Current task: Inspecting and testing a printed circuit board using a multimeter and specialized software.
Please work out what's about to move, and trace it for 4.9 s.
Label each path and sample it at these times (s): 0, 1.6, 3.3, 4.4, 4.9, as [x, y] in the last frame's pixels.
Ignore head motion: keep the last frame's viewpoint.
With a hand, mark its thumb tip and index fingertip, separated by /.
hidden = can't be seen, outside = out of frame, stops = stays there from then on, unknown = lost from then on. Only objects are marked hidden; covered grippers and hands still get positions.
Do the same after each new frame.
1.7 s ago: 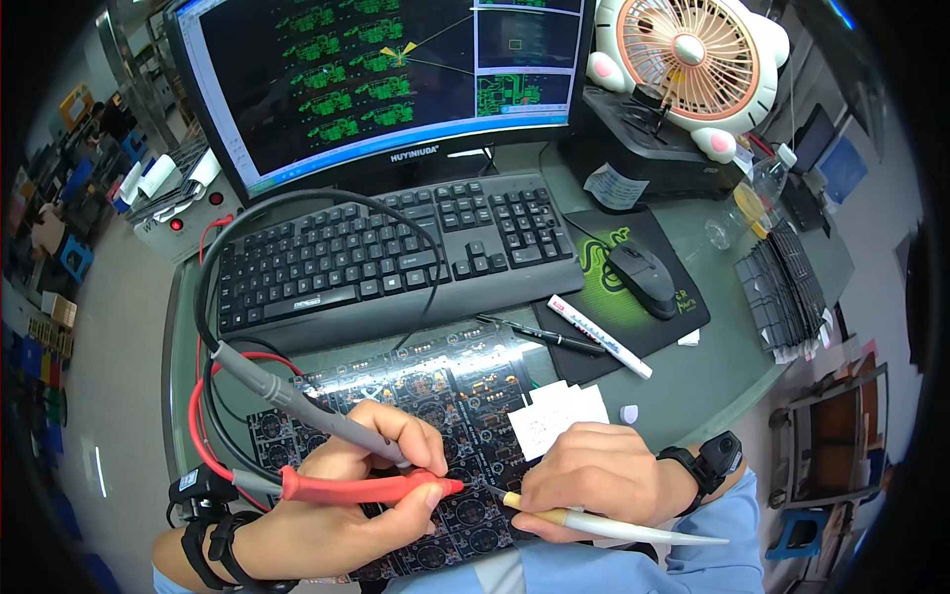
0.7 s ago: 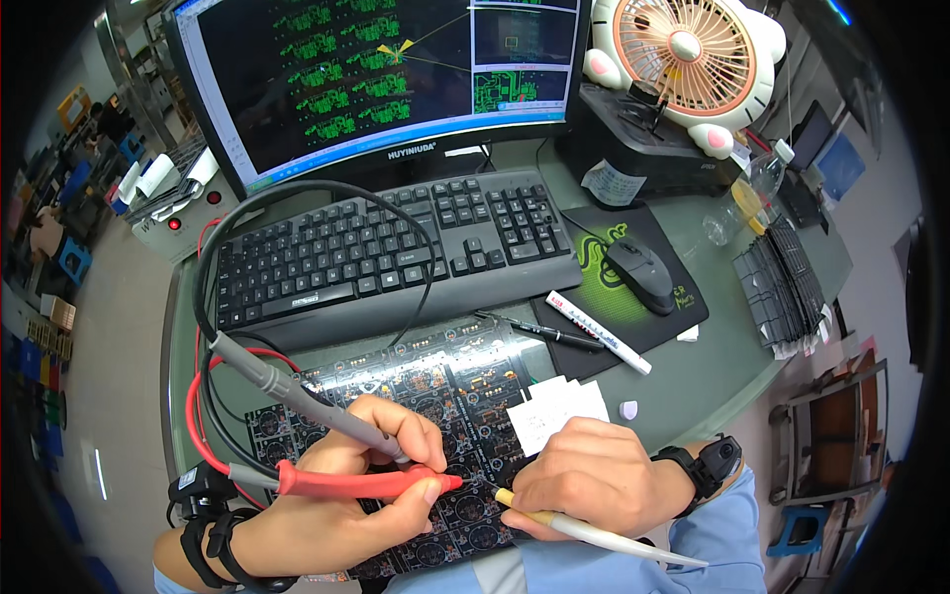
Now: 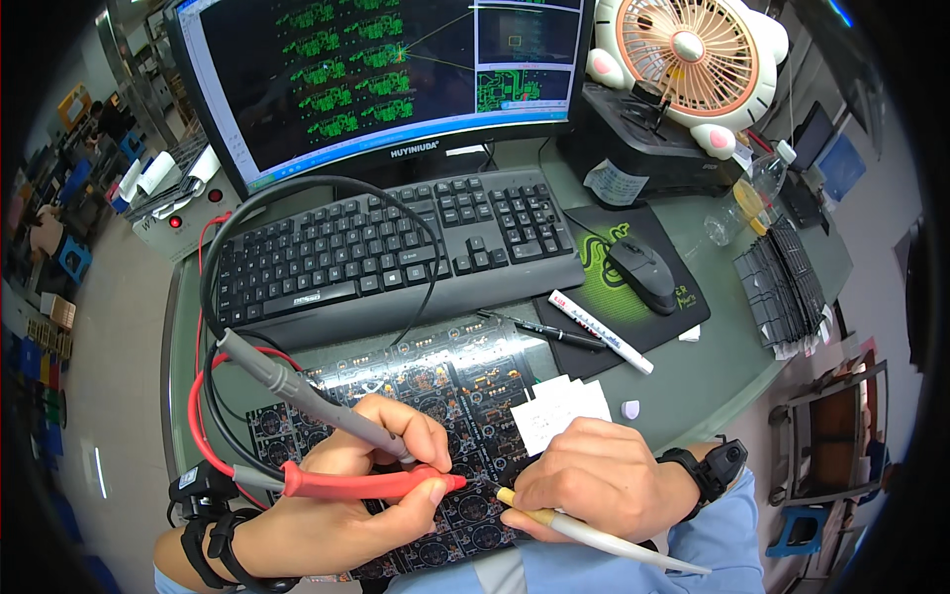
gray multimeter probe: [316, 402] [322, 393] [328, 389] [333, 400] [336, 386]
white-handled craft knife: [594, 536] [592, 535] [595, 535] [579, 553] [592, 528]
right hand: [510, 516]/[535, 500] [509, 515]/[534, 501] [511, 515]/[537, 501] [509, 516]/[525, 506] [521, 502]/[520, 483]

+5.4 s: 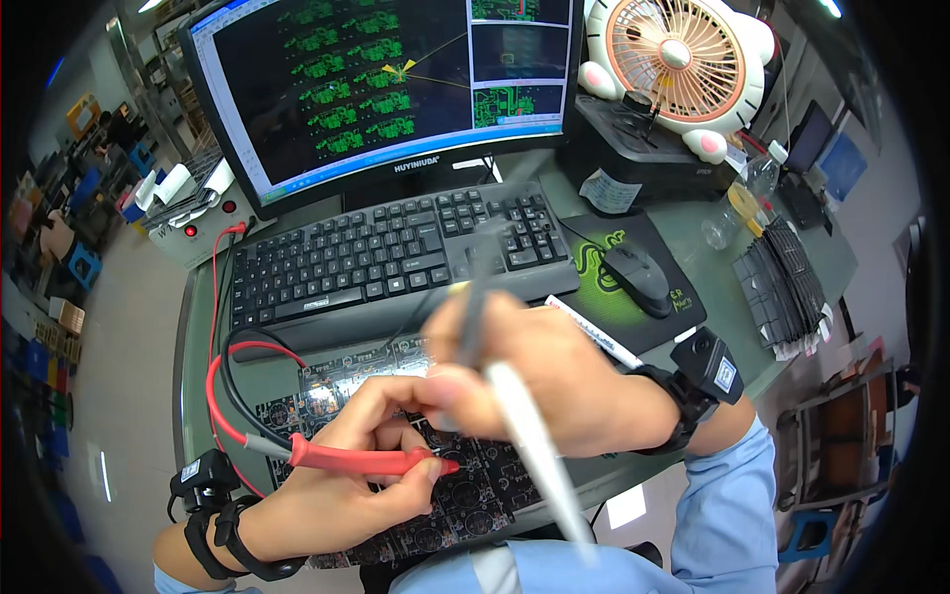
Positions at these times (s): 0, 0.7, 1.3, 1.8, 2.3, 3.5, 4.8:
gray multimeter probe: [473, 319] [572, 374] [571, 379] [573, 383] [594, 396] [585, 384] [596, 402]
white-handled craft knife: [527, 431] [575, 406] [572, 412] [570, 412] [573, 432] [579, 417] [572, 437]
left hand: [440, 470]/[436, 410] [436, 478]/[406, 430] [435, 472]/[400, 430] [438, 472]/[403, 431] [438, 473]/[399, 432] [437, 465]/[398, 428] [442, 481]/[404, 438]
right hand: [430, 399]/[458, 366] [494, 427]/[527, 396] [490, 430]/[525, 401] [492, 427]/[529, 400] [490, 446]/[528, 415] [494, 429]/[534, 407] [485, 443]/[521, 420]

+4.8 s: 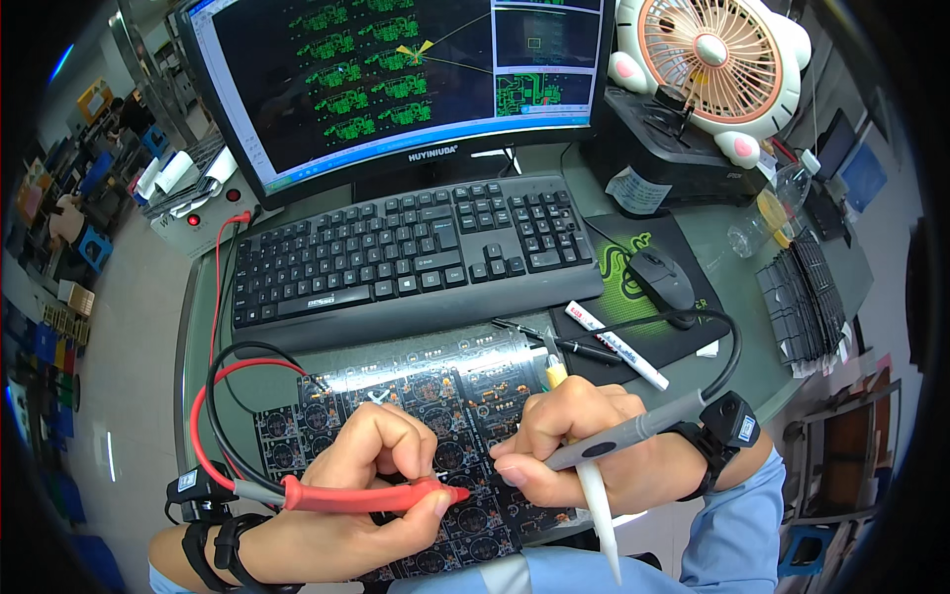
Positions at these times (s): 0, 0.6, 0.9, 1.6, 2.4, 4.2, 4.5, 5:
red multimeter probe: [374, 499] hidden hidden [369, 494] [369, 501] [288, 514] [296, 515] [261, 482]
gray multimeter probe: [617, 435] [611, 429] [610, 430] [611, 432] [614, 434] [297, 481] [303, 476] [268, 443]
white-handled craft knife: [588, 471] [585, 467] [583, 467] [585, 469] [587, 467] [648, 468] [687, 364] [570, 318]
right hand: [494, 474]/[535, 448] [491, 466]/[543, 440] [490, 470]/[537, 443] [494, 473]/[536, 445] [497, 475]/[537, 450] [559, 522]/[575, 495] [612, 378]/[609, 382] [532, 283]/[534, 273]

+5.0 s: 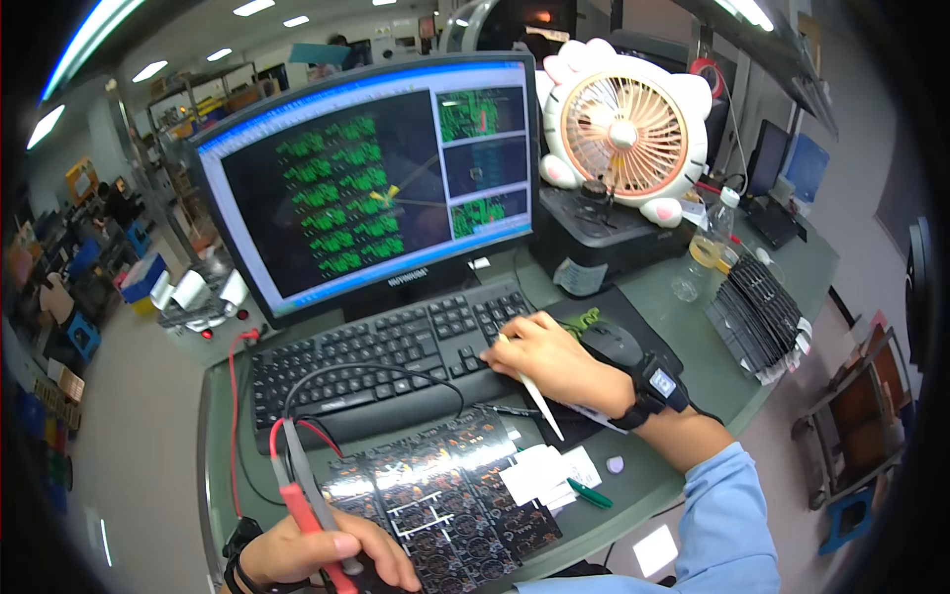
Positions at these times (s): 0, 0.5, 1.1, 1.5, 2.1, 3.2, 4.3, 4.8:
red multimeter probe: [312, 529] [277, 489] hidden hidden [223, 449] [367, 498] [373, 477] [373, 477]
gray multimeter probe: [316, 499] [286, 465] hidden hidden hidden [347, 476] [357, 451] [353, 446]
white-handled craft knife: [533, 391] [567, 398] [391, 454] [489, 366] [781, 288] [595, 376] [530, 402] [530, 402]
black circuit board panel: [438, 508] [414, 510] [173, 453] [249, 366] [741, 294] [763, 303] stops
left hand: [344, 543]/[382, 575] [301, 487]/[309, 504] [272, 477]/[265, 493] [268, 431]/[274, 439] [228, 434]/[263, 453] [409, 495]/[426, 484] [416, 476]/[434, 471] [414, 474]/[430, 468]
right hand: [497, 370]/[498, 361] [520, 369]/[532, 364] [324, 448]/[296, 392] [409, 316]/[401, 331] [768, 276]/[776, 269] [551, 347]/[552, 322] outside/[570, 589] outside

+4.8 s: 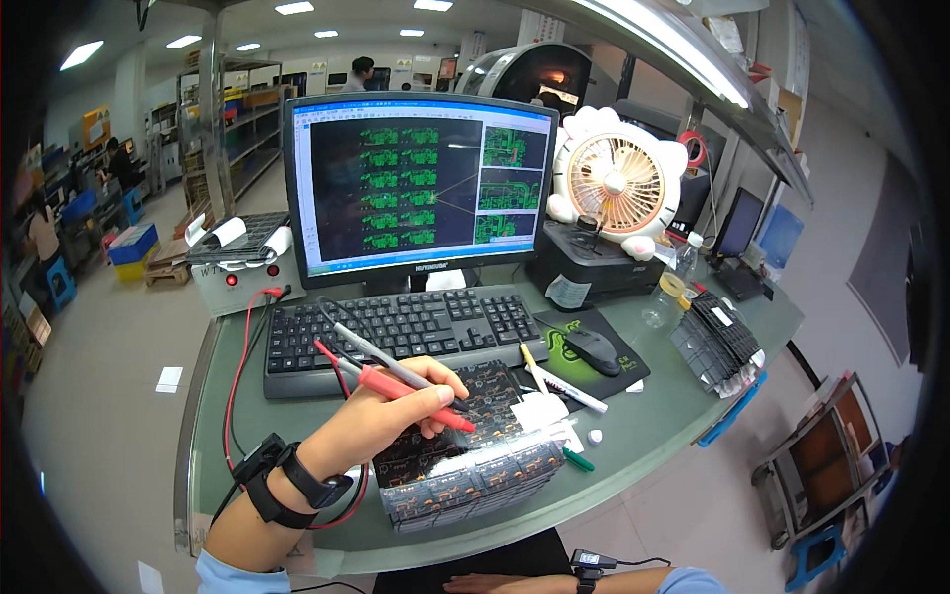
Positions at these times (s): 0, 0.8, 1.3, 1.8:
gray multimeter probe: [398, 367] [397, 366] [406, 369] [416, 359]
left hand: [451, 391]/[460, 397] [446, 394]/[447, 415] [436, 376]/[439, 395] [454, 380]/[459, 398]
right hand: outside/[453, 589] outside stops

